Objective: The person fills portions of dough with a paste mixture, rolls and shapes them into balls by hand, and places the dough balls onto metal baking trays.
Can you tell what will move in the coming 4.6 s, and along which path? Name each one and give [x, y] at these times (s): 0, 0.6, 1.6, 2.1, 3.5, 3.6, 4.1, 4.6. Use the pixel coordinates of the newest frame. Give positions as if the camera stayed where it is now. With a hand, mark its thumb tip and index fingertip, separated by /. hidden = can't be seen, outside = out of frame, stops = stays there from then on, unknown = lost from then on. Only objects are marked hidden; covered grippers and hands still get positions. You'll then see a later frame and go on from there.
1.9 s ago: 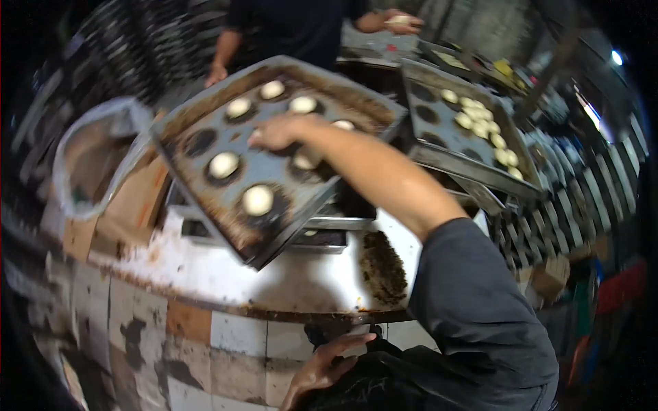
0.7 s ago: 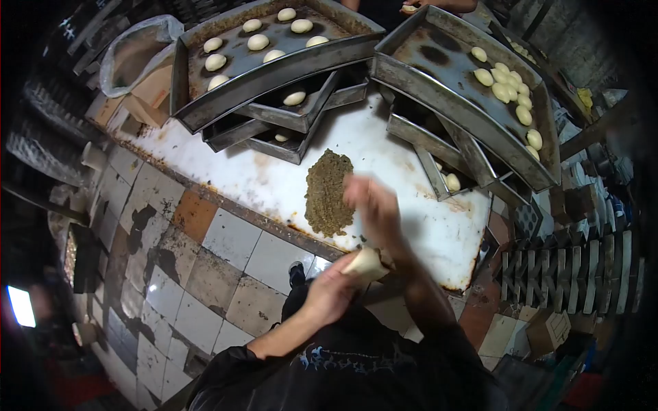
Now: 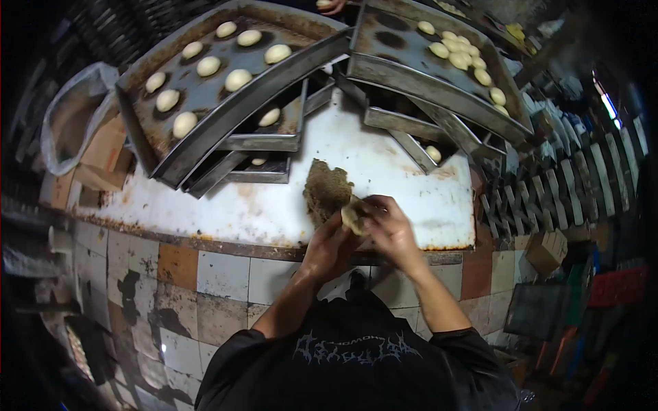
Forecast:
pale dough ball: [355, 218] [423, 215] [426, 215] [428, 216] [434, 214] stops
pale dough ball: hidden hidden hidden hidden [395, 240] [355, 255] [333, 278] [336, 240]
left hand: [347, 220]/[353, 203] [430, 209]/[422, 184] [340, 254]/[346, 226] [340, 265]/[352, 251] [351, 277]/[363, 272] [345, 268]/[357, 263] [327, 291]/[330, 264] [331, 248]/[331, 226]
right hand: [367, 220]/[358, 208] [448, 214]/[450, 206] [422, 191]/[425, 189] [423, 206]/[427, 211] [387, 245]/[393, 231] [356, 276]/[359, 267] [339, 184]/[337, 179] [355, 259]/[353, 232]

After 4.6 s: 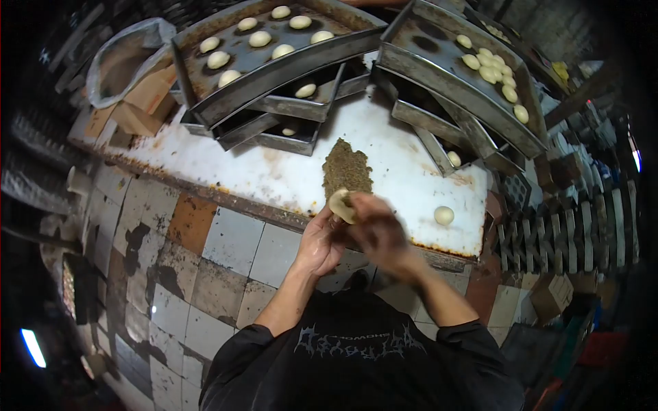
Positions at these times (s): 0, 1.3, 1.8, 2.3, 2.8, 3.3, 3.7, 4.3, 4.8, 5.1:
pale dough ball: [443, 216] [443, 216] [362, 111] outside [239, 33] stops
pale dough ball: [342, 206] hidden hidden outside [279, 34] stops
pale dough ball: hidden hidden hidden hidden hidden [519, 102] [396, 241] [308, 225] [330, 204] [386, 208]
left hand: [336, 210]/[341, 192] [381, 243]/[396, 227] [447, 213]/[451, 206] outside [234, 12]/outside [303, 196]/[321, 179] [402, 245]/[404, 231] [297, 238]/[312, 210] [336, 210]/[335, 193] [386, 205]/[375, 186]
right hand: [354, 219]/[357, 192] [393, 178]/[398, 178] [409, 233]/[409, 223] outside [465, 31]/[476, 37] [519, 88]/[522, 90] [400, 277]/[398, 273] [379, 193]/[376, 192] [347, 218]/[346, 211] [394, 224]/[396, 214]

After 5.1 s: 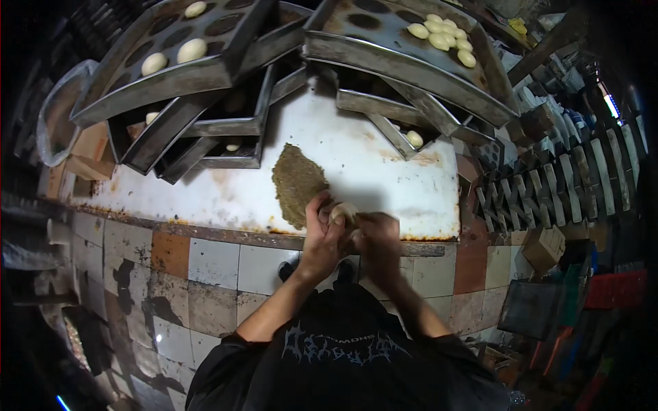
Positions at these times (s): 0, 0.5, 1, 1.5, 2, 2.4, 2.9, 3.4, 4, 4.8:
pale dough ball: [343, 214] [335, 193] [323, 164] [306, 122] [217, 20] stops
pale dough ball: hidden hidden hidden hidden hidden [439, 45] [338, 256] [286, 249] [361, 209] [390, 194]
left hand: [341, 213]/[327, 192] [353, 211]/[348, 196] [288, 226]/[292, 217] [219, 250]/[219, 238] [247, 274]/[249, 263] [312, 267]/[320, 255] [347, 270]/[339, 241] [287, 263]/[290, 250] [369, 207]/[368, 188] [391, 196]/[395, 162]
right hand: [353, 232]/[354, 221] [374, 213]/[377, 212] [395, 221]/[397, 214] [282, 129]/[279, 95] outside [450, 47]/[450, 39] [291, 182]/[287, 176] [330, 192]/[329, 192] [384, 220]/[386, 208] [407, 177]/[407, 173]

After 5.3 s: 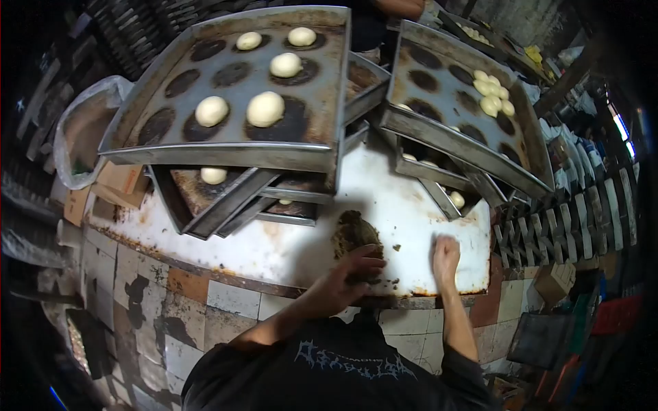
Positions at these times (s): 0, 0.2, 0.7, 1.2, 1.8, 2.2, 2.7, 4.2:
pale dough ball: hidden hidden hidden hidden [391, 311] [355, 304] [292, 283] [390, 312]
left hand: [361, 286]/[372, 245] [331, 291]/[330, 248] [294, 308]/[299, 281] [309, 312]/[312, 295] [405, 312]/[407, 299] [351, 327]/[356, 295] [270, 304]/[279, 268] [390, 326]/[395, 300]
right hand: [438, 236]/[438, 243] [431, 288]/[437, 277] [115, 127]/[137, 103] [486, 113]/[469, 100] [428, 341]/[423, 338] [378, 237]/[379, 235] [228, 77]/[225, 74] [372, 244]/[370, 238]

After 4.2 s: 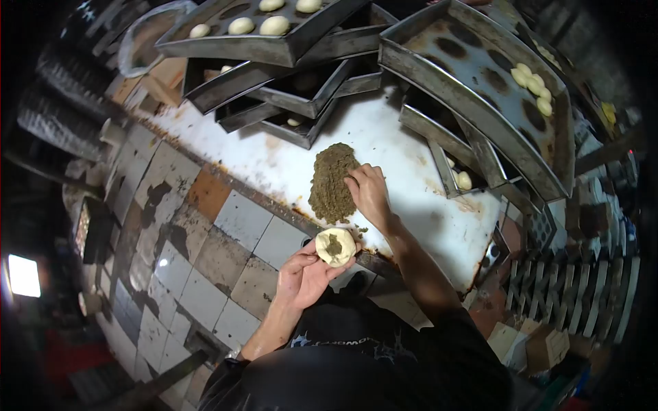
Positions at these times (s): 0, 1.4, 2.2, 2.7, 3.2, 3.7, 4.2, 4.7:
pale dough ball: [335, 247] hidden outside [237, 7] stops
pale dough ball: hidden hidden hidden hidden [540, 98] [453, 234] [318, 301] [253, 210]
left hand: [315, 245]/[336, 227] [335, 204]/[366, 159] [220, 186]/[232, 177] [252, 220]/[267, 210] [354, 286]/[374, 273] [391, 195]/[416, 172] [319, 266]/[327, 267] [254, 207]/[265, 193]
right hand: [349, 178]/[349, 171] [403, 264]/[407, 258] outside outside [540, 94]/[545, 91] [427, 289]/[423, 276] [468, 193]/[469, 194] [245, 224]/[256, 200]

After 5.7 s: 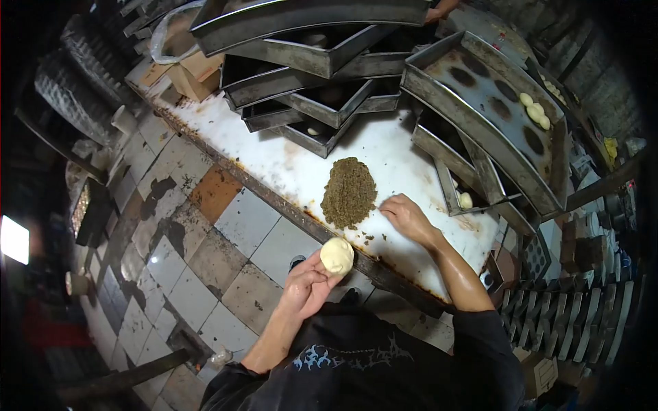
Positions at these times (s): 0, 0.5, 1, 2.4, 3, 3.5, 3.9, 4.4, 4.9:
pale dough ball: [336, 256] [388, 225] [421, 239] hidden [253, 14] [253, 14] [253, 14] hidden hidden
pale dough ball: hidden hidden hidden hidden hidden hidden [576, 100] [315, 219] [271, 238]
left hand: [324, 265]/[337, 244] [394, 220]/[392, 202] [430, 235]/[423, 217] [272, 175]/[285, 169] [310, 200]/[317, 203] [329, 261]/[332, 257] [343, 257]/[347, 250] [314, 221]/[331, 216] [266, 243]/[279, 232]
right hand: [384, 209]/[380, 202] [398, 262]/[409, 234] [416, 277]/[416, 270] outside [535, 78]/[541, 85] [527, 110]/[525, 108] [587, 93]/[585, 91] [308, 267]/[302, 251] [362, 155]/[364, 154]

